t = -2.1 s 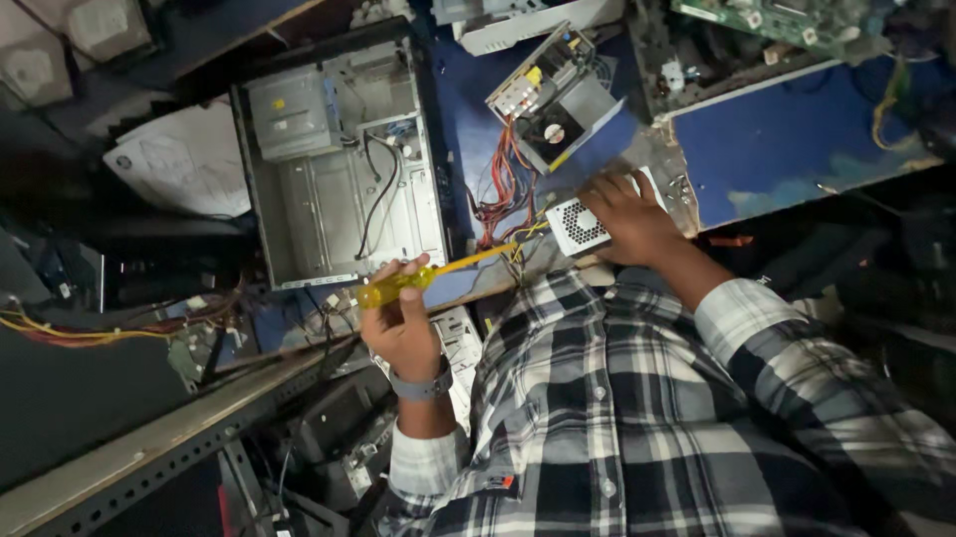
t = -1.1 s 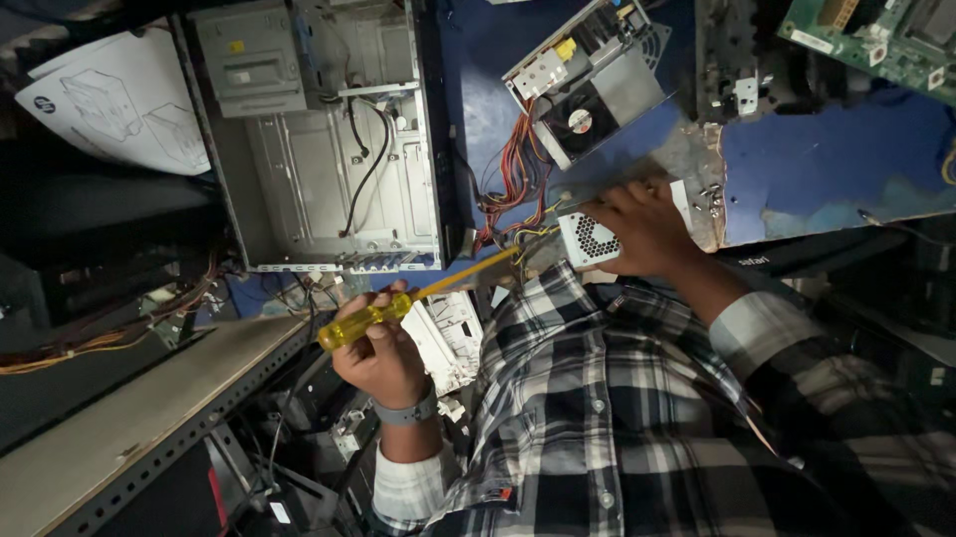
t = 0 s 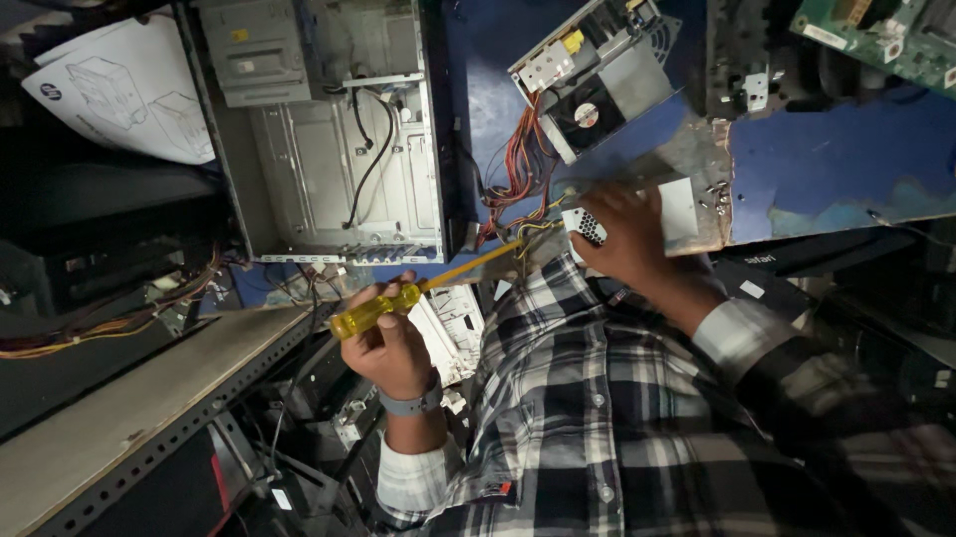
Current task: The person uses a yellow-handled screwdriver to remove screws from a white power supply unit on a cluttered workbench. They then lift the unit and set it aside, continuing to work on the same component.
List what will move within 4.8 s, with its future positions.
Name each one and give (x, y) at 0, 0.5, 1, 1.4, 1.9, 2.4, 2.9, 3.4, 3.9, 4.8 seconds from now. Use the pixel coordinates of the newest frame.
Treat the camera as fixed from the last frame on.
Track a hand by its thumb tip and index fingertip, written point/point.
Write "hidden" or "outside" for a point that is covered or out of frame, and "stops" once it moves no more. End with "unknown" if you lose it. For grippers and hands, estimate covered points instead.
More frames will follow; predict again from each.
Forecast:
yellow-handled screwdriver: (426, 285) (421, 294) (464, 320) (456, 331) (440, 345) (427, 367) (533, 241) (535, 229) stops
white power supply unit with honeycomb vent: (629, 221) (625, 218) (623, 223) (624, 226) (624, 235) (630, 234) (624, 237) (620, 232) (616, 230) (602, 239)
left hand: (387, 318)/(375, 288) (390, 318)/(380, 294) (479, 318)/(469, 297) (471, 337)/(456, 306) (425, 378)/(416, 336) (418, 386)/(406, 337) (579, 293)/(546, 231) (574, 275)/(555, 218) stops
right hand: (574, 238)/(583, 202) (565, 242)/(571, 207) (588, 269)/(578, 207) (585, 271)/(578, 210) (558, 287)/(559, 222) (598, 273)/(588, 265) (625, 272)/(631, 218) (604, 275)/(582, 213) (599, 273)/(579, 215) (549, 231)/(571, 216)

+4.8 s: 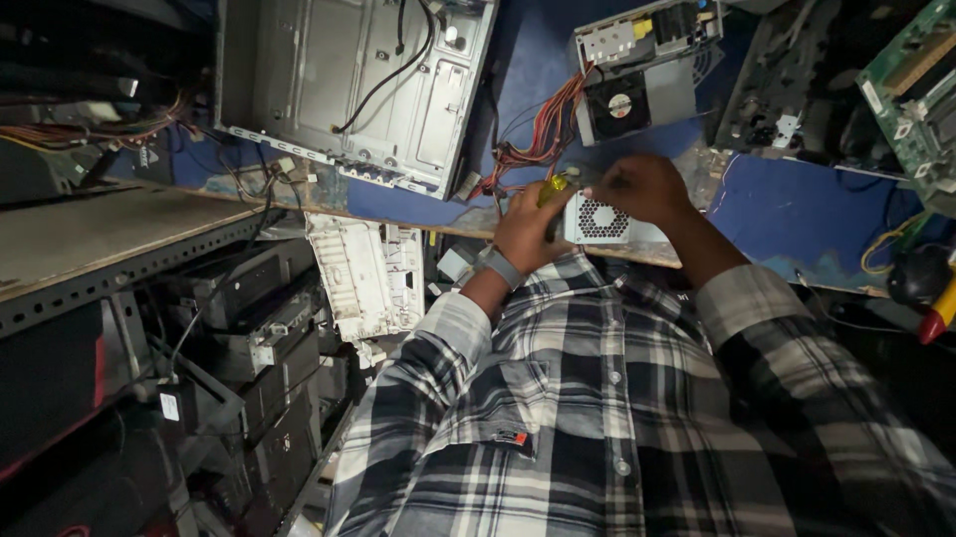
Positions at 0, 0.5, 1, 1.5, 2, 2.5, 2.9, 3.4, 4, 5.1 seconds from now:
yellow-handled screwdriver: (550, 191) (549, 181) (549, 166) (551, 166) (554, 185) (551, 186) (552, 184) (550, 186) (551, 185) (532, 183)
left hand: (575, 251)/(578, 185) (593, 218)/(577, 171) (589, 201)/(573, 178) (590, 201)/(579, 169) (581, 239)/(580, 180) (579, 237)/(580, 183) (581, 236)/(581, 180) (579, 238)/(578, 177) (577, 241)/(577, 181) (561, 240)/(554, 187)
right hand: (576, 194)/(597, 188) (577, 192)/(606, 189) (583, 189)/(605, 185) (591, 192)/(610, 179) (605, 239)/(603, 184) (608, 236)/(605, 185) (607, 235)/(604, 181) (602, 235)/(600, 182) (600, 243)/(603, 187) (620, 262)/(633, 222)

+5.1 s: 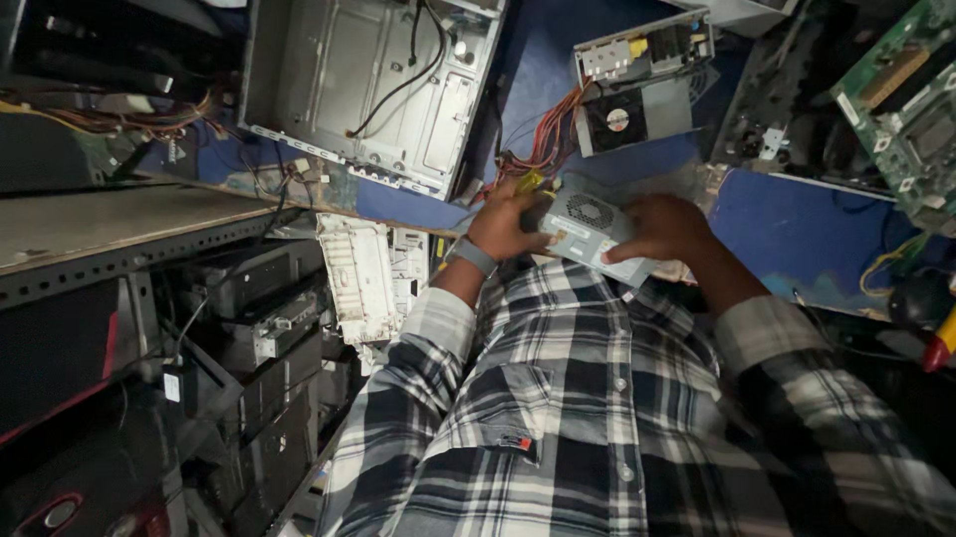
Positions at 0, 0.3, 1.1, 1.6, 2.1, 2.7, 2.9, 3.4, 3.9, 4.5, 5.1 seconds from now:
yellow-handled screwdriver: (527, 185) (513, 184) (529, 199) (535, 200) (538, 202) (507, 224) (521, 223) (550, 206) (542, 200) (561, 215) (556, 310)
white power supply unit with honeycomb vent: (597, 231) (599, 232) (604, 228) (605, 228) (607, 230) (614, 233) (614, 233) (614, 236) (613, 237) (627, 241) (683, 294)
left hand: (553, 241)/(548, 190) (550, 240)/(542, 188) (557, 258)/(554, 195) (562, 257)/(561, 193) (570, 261)/(560, 198) (537, 244)/(539, 217) (546, 256)/(544, 224) (576, 249)/(573, 210) (574, 249)/(564, 210) (568, 252)/(591, 219) (561, 323)/(558, 270)
right hand: (610, 265)/(626, 229) (613, 263)/(627, 230) (625, 254)/(634, 204) (613, 253)/(635, 201) (619, 257)/(637, 194) (671, 262)/(662, 251) (669, 265)/(661, 254) (657, 284)/(670, 246) (651, 265)/(652, 264) (759, 238)/(763, 237) (757, 234)/(764, 228)

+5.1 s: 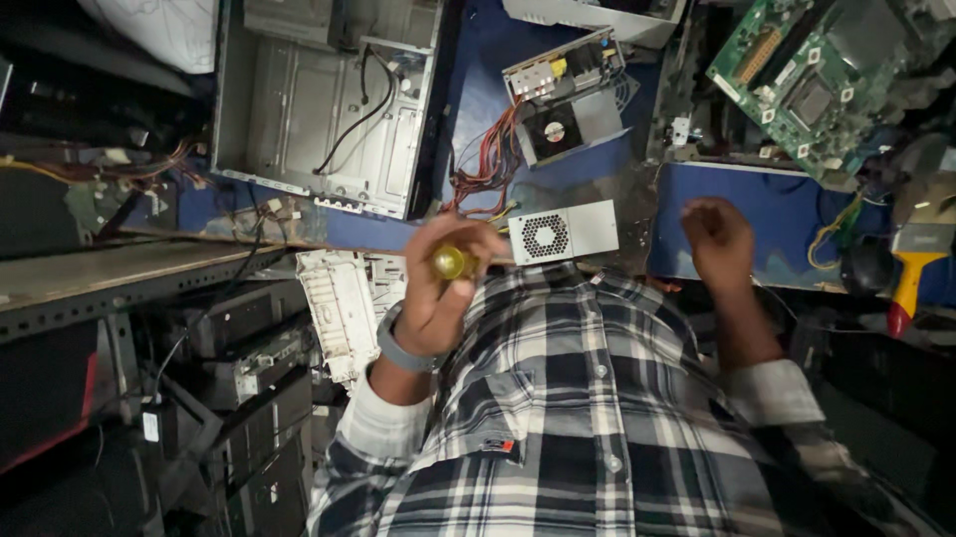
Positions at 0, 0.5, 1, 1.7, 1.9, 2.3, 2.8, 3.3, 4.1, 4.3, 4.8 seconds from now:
yellow-handled screwdriver: (456, 261) (614, 217) (598, 198) (589, 228) (594, 242) (576, 247) (542, 234) hidden hidden hidden (563, 228)
white power supply unit with honeycomb vent: (563, 233) (568, 242) (572, 248) (560, 257) (555, 259) (543, 266) (528, 275) (538, 261) (512, 266) (511, 265) (527, 266)
left hand: (466, 275)/(448, 221) (622, 240)/(631, 195) (615, 217)/(619, 178) (615, 258)/(583, 218) (610, 258)/(602, 225) (604, 252)/(610, 220) (575, 235)/(571, 203) (566, 245)/(594, 224) (589, 240)/(584, 206) (582, 244)/(586, 205) (569, 238)/(572, 212)
right hand: (679, 209)/(684, 203) (598, 232)/(593, 212) (598, 223)/(604, 212) (613, 238)/(604, 198) (609, 277)/(609, 231) (572, 241)/(592, 254) (534, 234)/(574, 220) (588, 269)/(559, 242) (608, 270)/(598, 246) (598, 273)/(574, 239) (547, 250)/(584, 215)

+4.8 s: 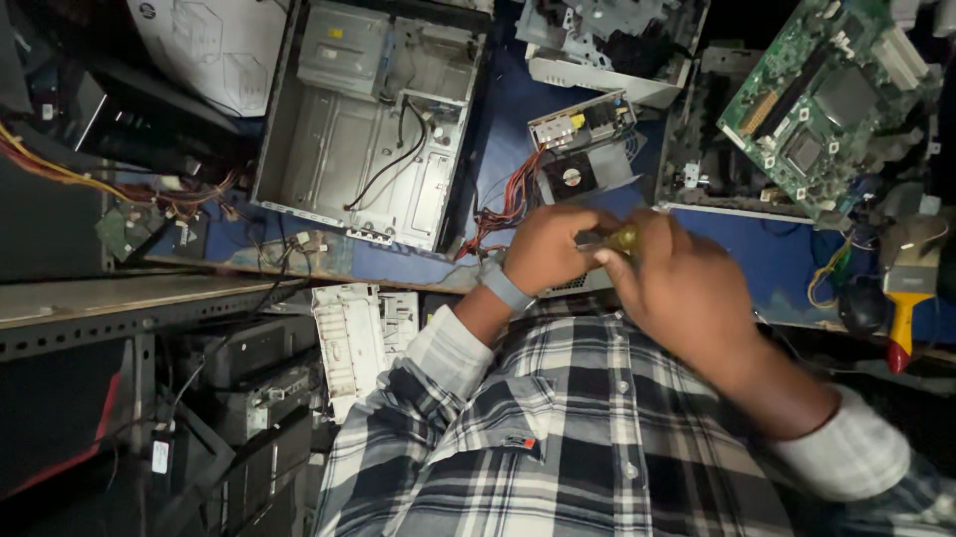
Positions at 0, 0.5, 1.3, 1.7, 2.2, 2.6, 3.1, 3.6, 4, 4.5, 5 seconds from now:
yellow-handled screwdriver: (612, 240) (607, 243) (607, 246) (613, 252) (599, 256) (602, 253) (605, 249) (605, 250) (605, 250) (605, 251) hidden
white power supply unit with honeycomb vent: (586, 270) (594, 268) (600, 271) (596, 274) (585, 280) (585, 280) (584, 280) (590, 283) (587, 283) (586, 280) (633, 284)
left hand: (613, 254)/(615, 231) (621, 255)/(637, 229) (627, 256)/(619, 231) (636, 265)/(638, 231) (611, 271)/(615, 247) (618, 274)/(620, 252) (613, 261)/(608, 235) (613, 268)/(633, 247) (628, 249)/(629, 228) (610, 257)/(612, 238) (634, 269)/(647, 250)
right hand: (605, 255)/(639, 224) (665, 277)/(627, 244) (656, 283)/(641, 264) (647, 266)/(651, 249) (618, 282)/(618, 240) (606, 274)/(618, 255) (613, 271)/(627, 245) (635, 288)/(617, 253) (620, 263)/(643, 256) (614, 275)/(625, 234) (684, 285)/(655, 251)

